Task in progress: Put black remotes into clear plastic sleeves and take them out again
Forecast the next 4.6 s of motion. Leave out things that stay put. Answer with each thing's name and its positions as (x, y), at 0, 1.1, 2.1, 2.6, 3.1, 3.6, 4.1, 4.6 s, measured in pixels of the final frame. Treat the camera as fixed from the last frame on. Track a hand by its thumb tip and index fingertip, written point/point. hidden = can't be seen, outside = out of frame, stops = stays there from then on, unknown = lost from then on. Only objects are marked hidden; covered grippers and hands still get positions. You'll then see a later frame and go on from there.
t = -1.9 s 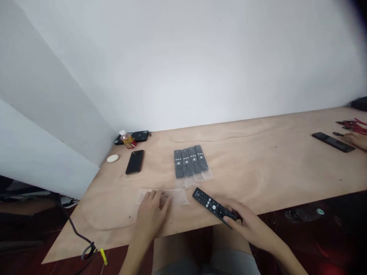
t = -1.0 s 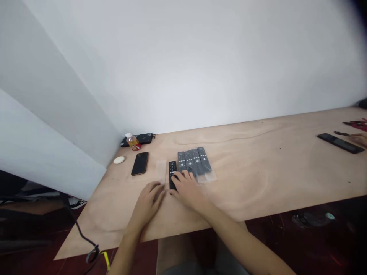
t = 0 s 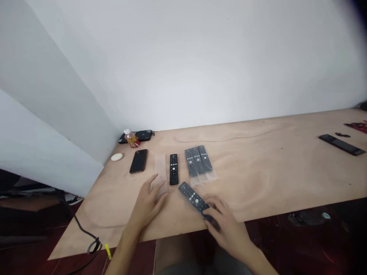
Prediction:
black remote: (196, 200) (186, 207) (186, 207) (186, 207) (224, 203) (221, 212) (206, 212) (193, 200)
clear plastic sleeve: (198, 203) (195, 207) (191, 208) (189, 209) (180, 212) (170, 216) (149, 182) (158, 185)
left hand: (165, 195)/(167, 182) (180, 211)/(181, 200) (181, 212)/(182, 200) (181, 213)/(182, 201) (166, 217)/(170, 208) (150, 220)/(142, 219) (125, 179)/(119, 169) (165, 160)/(160, 151)
right hand: (208, 221)/(201, 217) (210, 200)/(205, 200) (201, 206)/(204, 207) (200, 205)/(198, 204) (240, 200)/(236, 192) (237, 213)/(234, 209) (220, 222)/(211, 205) (200, 213)/(190, 199)

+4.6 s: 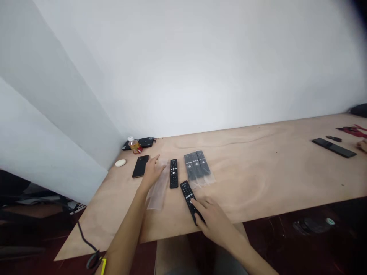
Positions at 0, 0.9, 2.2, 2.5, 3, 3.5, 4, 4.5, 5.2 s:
black remote: (192, 202) (182, 175) stops
black remote: (190, 167) (189, 166) (215, 203) (206, 214) (191, 209) (189, 207) (189, 207) (189, 208) (226, 204)
clear plastic sleeve: (159, 186) (161, 174) (165, 175) stops
clear plastic sleeve: (191, 172) (189, 169) (219, 205) (209, 215) (197, 209) (195, 206) (195, 206) (192, 206) (189, 211)
left hand: (166, 165)/(161, 157) (170, 184)/(168, 175) (175, 196)/(178, 184) (202, 226)/(203, 204) (189, 216)/(190, 204) (188, 213)/(188, 202) (188, 214)/(187, 202) (188, 214)/(188, 202) (180, 220)/(179, 212)
right hand: (198, 214)/(189, 201) (189, 184)/(189, 176) (229, 216)/(222, 209) (221, 222)/(212, 217) (218, 205)/(217, 207) (218, 203)/(212, 205) (212, 199)/(207, 202) (202, 204)/(201, 205) (242, 201)/(239, 195)

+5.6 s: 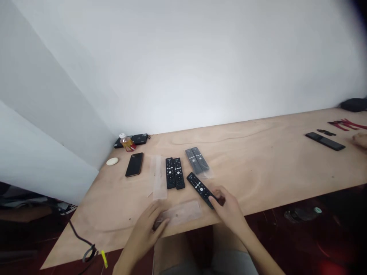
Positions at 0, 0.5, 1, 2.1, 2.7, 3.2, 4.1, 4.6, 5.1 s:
black remote: (202, 191) (186, 172) stops
black remote: (193, 161) (193, 161) (193, 161) (193, 161) (197, 167) (207, 192) (186, 209) (186, 209) (189, 211)
clear plastic sleeve: (179, 213) (187, 213) (186, 202) (161, 181) (160, 177) (156, 178) stops
clear plastic sleeve: (195, 165) (195, 165) (195, 165) (195, 165) (199, 171) (210, 197) (192, 206) (192, 206) (192, 210)
left hand: (166, 220)/(168, 210) (178, 215)/(177, 204) (174, 200)/(159, 187) (159, 178)/(153, 171) (157, 180)/(156, 174) (169, 187)/(171, 182) (184, 216)/(183, 204) (182, 215)/(181, 204) (184, 216)/(183, 210)
right hand: (210, 197)/(211, 195) (187, 184)/(189, 186) (197, 197)/(200, 206) (191, 198)/(187, 199) (206, 193)/(202, 190) (214, 203)/(214, 194) (213, 197)/(212, 197) (209, 197)/(205, 198) (204, 208)/(205, 209)

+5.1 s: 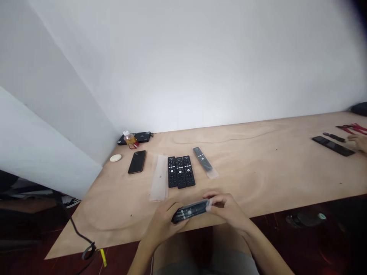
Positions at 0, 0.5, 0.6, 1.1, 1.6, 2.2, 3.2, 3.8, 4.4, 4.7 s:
black remote: (190, 211) (219, 201) (222, 206) (231, 193) (202, 172) (198, 169) stops
black remote: (203, 159) (203, 159) (203, 159) (203, 159) (203, 159) (203, 159) (227, 183) (203, 210) (191, 206) (191, 205)
clear plastic sleeve: (193, 209) (204, 205) (208, 216) (190, 207) (191, 216) (182, 214) (159, 179) stops
clear plastic sleeve: (205, 163) (205, 163) (205, 163) (205, 163) (205, 163) (205, 163) (230, 185) (206, 211) (197, 203) (197, 203)
left hand: (185, 215)/(184, 210) (175, 218)/(167, 224) (175, 217)/(171, 217) (172, 216)/(170, 224) (170, 220)/(166, 220) (162, 211)/(158, 211) (154, 179)/(152, 172) (194, 220)/(198, 207) (183, 213)/(186, 204) (181, 214)/(185, 203)
right hand: (205, 208)/(207, 210) (237, 196)/(233, 194) (239, 195)/(237, 193) (247, 193)/(245, 187) (208, 178)/(206, 173) (210, 208)/(213, 210) (232, 194)/(231, 185) (214, 218)/(206, 205) (218, 197)/(218, 196) (213, 196)/(209, 198)

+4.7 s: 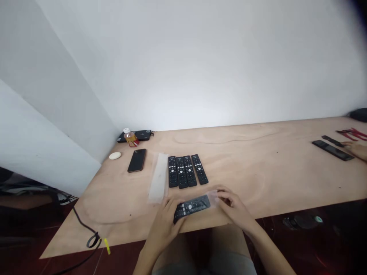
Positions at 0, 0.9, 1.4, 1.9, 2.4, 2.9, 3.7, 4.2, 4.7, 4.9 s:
black remote: (173, 171) (173, 171) (173, 171) (173, 171) (173, 171) (173, 171) (173, 171) (172, 185) (200, 212) (199, 208)
black remote: (192, 206) (190, 203) (201, 204) (233, 176) (206, 167) stops
clear plastic sleeve: (198, 204) (194, 203) (197, 205) (197, 209) (198, 211) (189, 210) (157, 179) stops
left hand: (182, 214)/(186, 203) (181, 213)/(184, 202) (181, 213)/(183, 202) (181, 212)/(184, 200) (183, 214)/(184, 203) (165, 207)/(162, 190) (159, 174)/(152, 164) (155, 184)/(153, 175) (190, 220)/(192, 211) (193, 220)/(193, 204)
right hand: (215, 198)/(210, 199) (206, 200)/(205, 199) (222, 202)/(220, 201) (245, 180)/(246, 177) (211, 180)/(209, 179) (208, 208)/(213, 213) (205, 196)/(202, 200) (171, 208)/(170, 201) (218, 210)/(211, 203) (215, 207)/(209, 204)

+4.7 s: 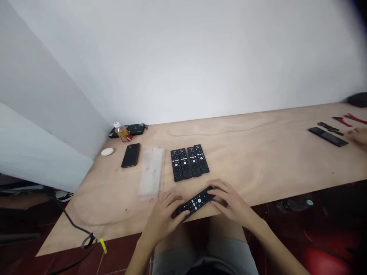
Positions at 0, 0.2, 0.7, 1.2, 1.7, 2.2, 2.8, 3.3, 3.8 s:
black remote: (195, 203) (194, 200) (194, 196) (193, 196) (200, 192) (204, 194) (210, 198) (201, 199) (193, 198)
clear plastic sleeve: (151, 172) (151, 172) (151, 172) (151, 172) (152, 170) (158, 178) (168, 188) (175, 204) (186, 200)
left hand: (186, 211)/(187, 203) (188, 211)/(189, 197) (184, 197)/(186, 191) (180, 204)/(181, 192) (163, 197)/(168, 186) (170, 195)/(173, 191) (184, 205)/(192, 200) (203, 204)/(203, 188) (199, 204)/(203, 186)
right hand: (213, 201)/(207, 194) (210, 198)/(204, 195) (206, 194)/(201, 186) (208, 197)/(203, 188) (209, 192)/(202, 189) (210, 201)/(204, 188) (214, 207)/(208, 192) (206, 207)/(199, 193) (217, 195)/(209, 185)

